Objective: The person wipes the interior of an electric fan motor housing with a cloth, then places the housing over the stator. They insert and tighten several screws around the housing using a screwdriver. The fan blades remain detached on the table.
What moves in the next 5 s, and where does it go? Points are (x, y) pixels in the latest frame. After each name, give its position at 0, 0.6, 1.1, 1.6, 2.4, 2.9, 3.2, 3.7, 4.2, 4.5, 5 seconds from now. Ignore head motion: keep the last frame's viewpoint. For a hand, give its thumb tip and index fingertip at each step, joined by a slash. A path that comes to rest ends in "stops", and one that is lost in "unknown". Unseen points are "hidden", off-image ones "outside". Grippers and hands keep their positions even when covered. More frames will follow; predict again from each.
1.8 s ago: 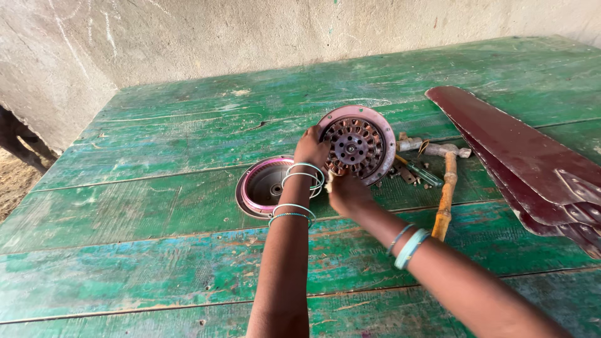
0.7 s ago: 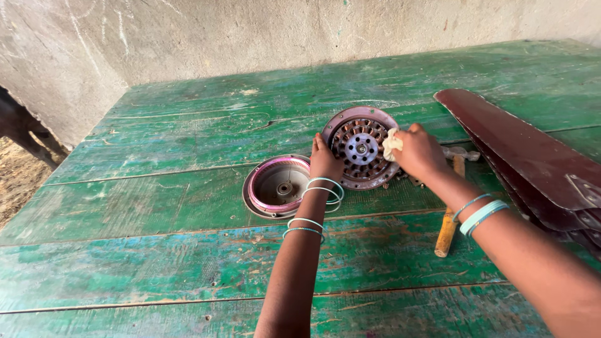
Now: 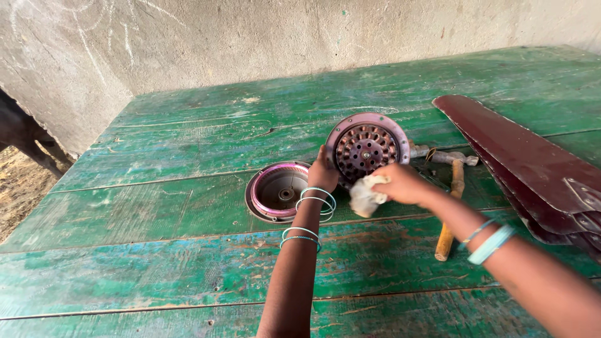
cream cleaning cloth: (366, 195) (323, 154) (322, 152) (346, 120) (344, 123) (326, 140) (349, 117) (383, 111) (370, 106) (378, 102) (416, 139)
fan stator with copper coils in round casing: (367, 152) (374, 151) (370, 150) (370, 154) (368, 153) (367, 154) (370, 156) (380, 151) stops
left hand: (331, 170)/(320, 145) (339, 173)/(330, 168) (346, 183)/(319, 162) (348, 179)/(325, 165) (350, 176)/(338, 180) (327, 158)/(326, 160) (328, 161)/(326, 162) (337, 151)/(336, 152) (347, 126)/(347, 118) (347, 130)/(348, 120) (344, 132)/(346, 120)
right hand: (374, 190)/(370, 183) (335, 161)/(334, 156) (330, 165)/(332, 162) (356, 124)/(353, 121) (362, 133)/(341, 131) (332, 147)/(328, 146) (360, 129)/(346, 132) (395, 114)/(387, 111) (373, 118)/(365, 109) (379, 121)/(366, 119) (411, 153)/(407, 141)

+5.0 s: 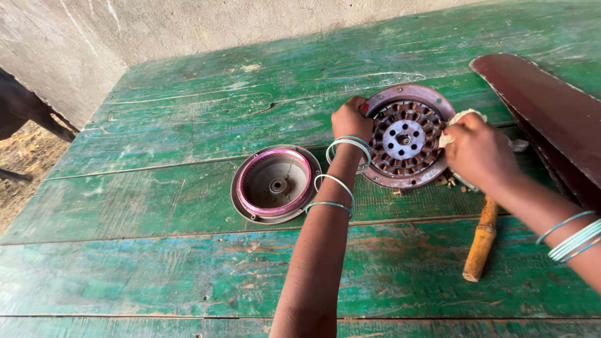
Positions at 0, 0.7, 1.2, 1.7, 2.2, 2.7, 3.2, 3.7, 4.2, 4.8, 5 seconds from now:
cream cleaning cloth: (457, 125) (459, 150) (438, 175) (477, 122) (412, 100) (391, 99) (443, 152) (456, 131) (415, 143) (403, 144) (411, 148)
fan stator with copper coils in round casing: (406, 137) (415, 140) (419, 141) (410, 144) (408, 145) (404, 148) (398, 145) (410, 143) stops
left hand: (363, 115)/(366, 100) (375, 117)/(376, 105) (388, 124)/(381, 105) (359, 135)/(365, 107) (355, 133)/(356, 123) (351, 138)/(353, 129) (348, 136)/(345, 131) (382, 144)/(359, 133) (380, 148)/(352, 122) (379, 153)/(355, 125) (372, 152)/(352, 124)
right hand: (451, 143)/(445, 128) (457, 161)/(460, 148) (443, 183)/(448, 177) (492, 119)/(490, 117) (421, 104)/(421, 89) (408, 116)/(385, 110) (449, 155)/(455, 133) (455, 114)/(455, 93) (414, 146)/(406, 138) (409, 160)/(401, 150) (400, 150)/(419, 135)

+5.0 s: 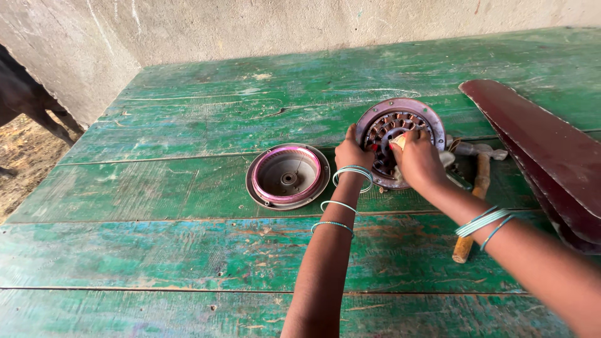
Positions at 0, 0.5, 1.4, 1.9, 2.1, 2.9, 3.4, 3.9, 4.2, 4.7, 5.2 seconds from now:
cream cleaning cloth: (401, 146) (399, 134) (407, 150) (375, 191) (390, 189) (445, 156) (463, 184) (438, 201) (437, 182) (437, 146) (387, 169)
left hand: (368, 149)/(351, 124) (371, 151)/(353, 125) (364, 147)/(348, 125) (366, 149)/(350, 126) (363, 148)/(348, 126) (358, 149)/(341, 132) (363, 150)/(342, 130) (364, 149)/(346, 137) (364, 149)/(345, 136) (352, 137)/(329, 130) (262, 170)/(250, 183)
right hand: (392, 147)/(408, 135) (395, 137)/(402, 121) (401, 166)/(400, 160) (377, 200)/(369, 186) (400, 203)/(392, 192) (448, 163)/(443, 146) (419, 190)/(420, 186) (384, 191)/(384, 179) (420, 193)/(417, 192) (444, 144)/(447, 110) (393, 158)/(388, 141)

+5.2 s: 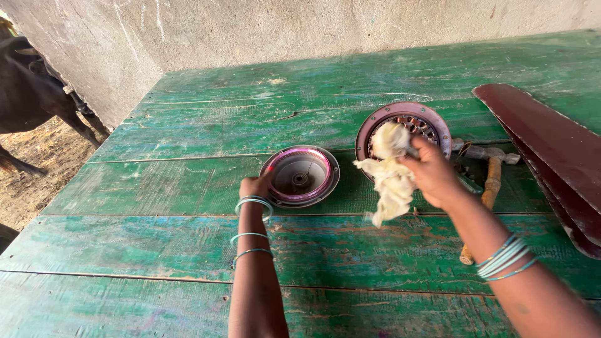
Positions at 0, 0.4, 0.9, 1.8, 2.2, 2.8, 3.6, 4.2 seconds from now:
cream cleaning cloth: (391, 171) (354, 199) (333, 159) (321, 155) (315, 151) (294, 165) (298, 144) (325, 143)
maroon motor cover with pink inner ring: (300, 177) (308, 169) (312, 167) (309, 169) (313, 166) (312, 161) (311, 162) (317, 163)
left hand: (269, 171)/(258, 184) (284, 171)/(272, 157) (289, 168)/(278, 153) (273, 162)/(278, 154) (270, 160)/(283, 157) (270, 159)/(279, 147) (271, 159)/(280, 148) (276, 158)/(284, 147)
right hand: (397, 160)/(392, 143) (358, 196)/(353, 192) (341, 159)/(343, 139) (323, 162)/(326, 159) (320, 158)/(321, 145) (300, 165)/(287, 156) (298, 168)/(290, 156) (328, 158)/(334, 154)

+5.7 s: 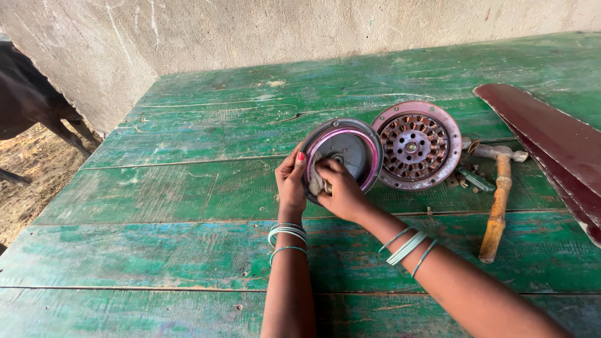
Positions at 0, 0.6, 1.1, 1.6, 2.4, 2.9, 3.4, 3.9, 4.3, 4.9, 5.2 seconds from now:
cream cleaning cloth: (319, 180) (343, 193) (343, 185) (329, 181) (386, 197) (402, 218) (410, 208) (410, 208) (437, 180) (393, 126) (443, 144)
maroon motor cover with pink inner ring: (340, 160) (341, 160) (343, 159) (345, 159) (337, 163) (351, 174) (349, 184) (345, 194) (372, 176) (385, 180) (388, 169)
left hand: (302, 155)/(304, 141) (320, 164)/(314, 136) (325, 158)/(323, 129) (332, 160)/(329, 131) (318, 166)/(310, 147) (319, 164)/(324, 149) (328, 173)/(329, 144) (338, 159)/(331, 137) (357, 172)/(358, 126) (394, 162)/(394, 125) (392, 167)/(391, 123)
right hand: (318, 191)/(313, 166) (350, 186)/(352, 183) (350, 181)/(356, 180) (332, 181)/(336, 181) (385, 193)/(385, 188) (411, 233)/(393, 208) (410, 220)/(402, 206) (415, 221)/(405, 203) (432, 181)/(426, 159) (392, 130)/(395, 115) (439, 144)/(432, 136)

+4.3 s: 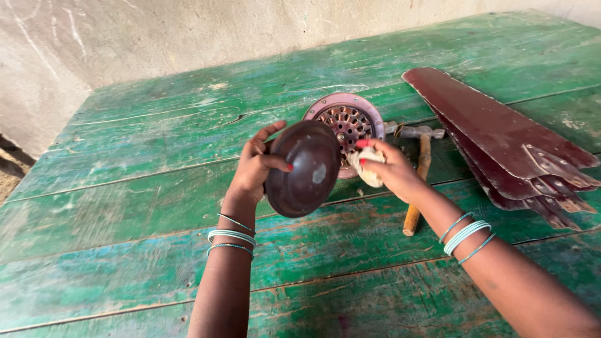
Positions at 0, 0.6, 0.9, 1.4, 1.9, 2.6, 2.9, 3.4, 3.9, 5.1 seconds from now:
cream cleaning cloth: (368, 165) (316, 119) (369, 131) (365, 189) (400, 143) (389, 134) (365, 116) (388, 155) (342, 165) (424, 108)
maroon motor cover with pink inner ring: (303, 169) (316, 171) (319, 160) (327, 161) (341, 162) (351, 160) (351, 160) (349, 157) (331, 159) (352, 148)
left hand: (287, 168)/(286, 122) (322, 154)/(320, 118) (321, 158)/(317, 116) (333, 155)/(334, 116) (350, 161)/(353, 121) (363, 162)/(367, 126) (365, 149)/(356, 118) (349, 157)/(335, 127) (328, 124)/(318, 137) (321, 152)/(325, 131)
right hand: (363, 166)/(357, 147) (315, 123)/(317, 109) (365, 131)/(359, 125) (357, 198)/(358, 193) (400, 151)/(399, 142) (382, 127)/(388, 115) (363, 110)/(363, 96) (396, 128)/(385, 137) (344, 165)/(351, 140) (433, 83)/(427, 85)

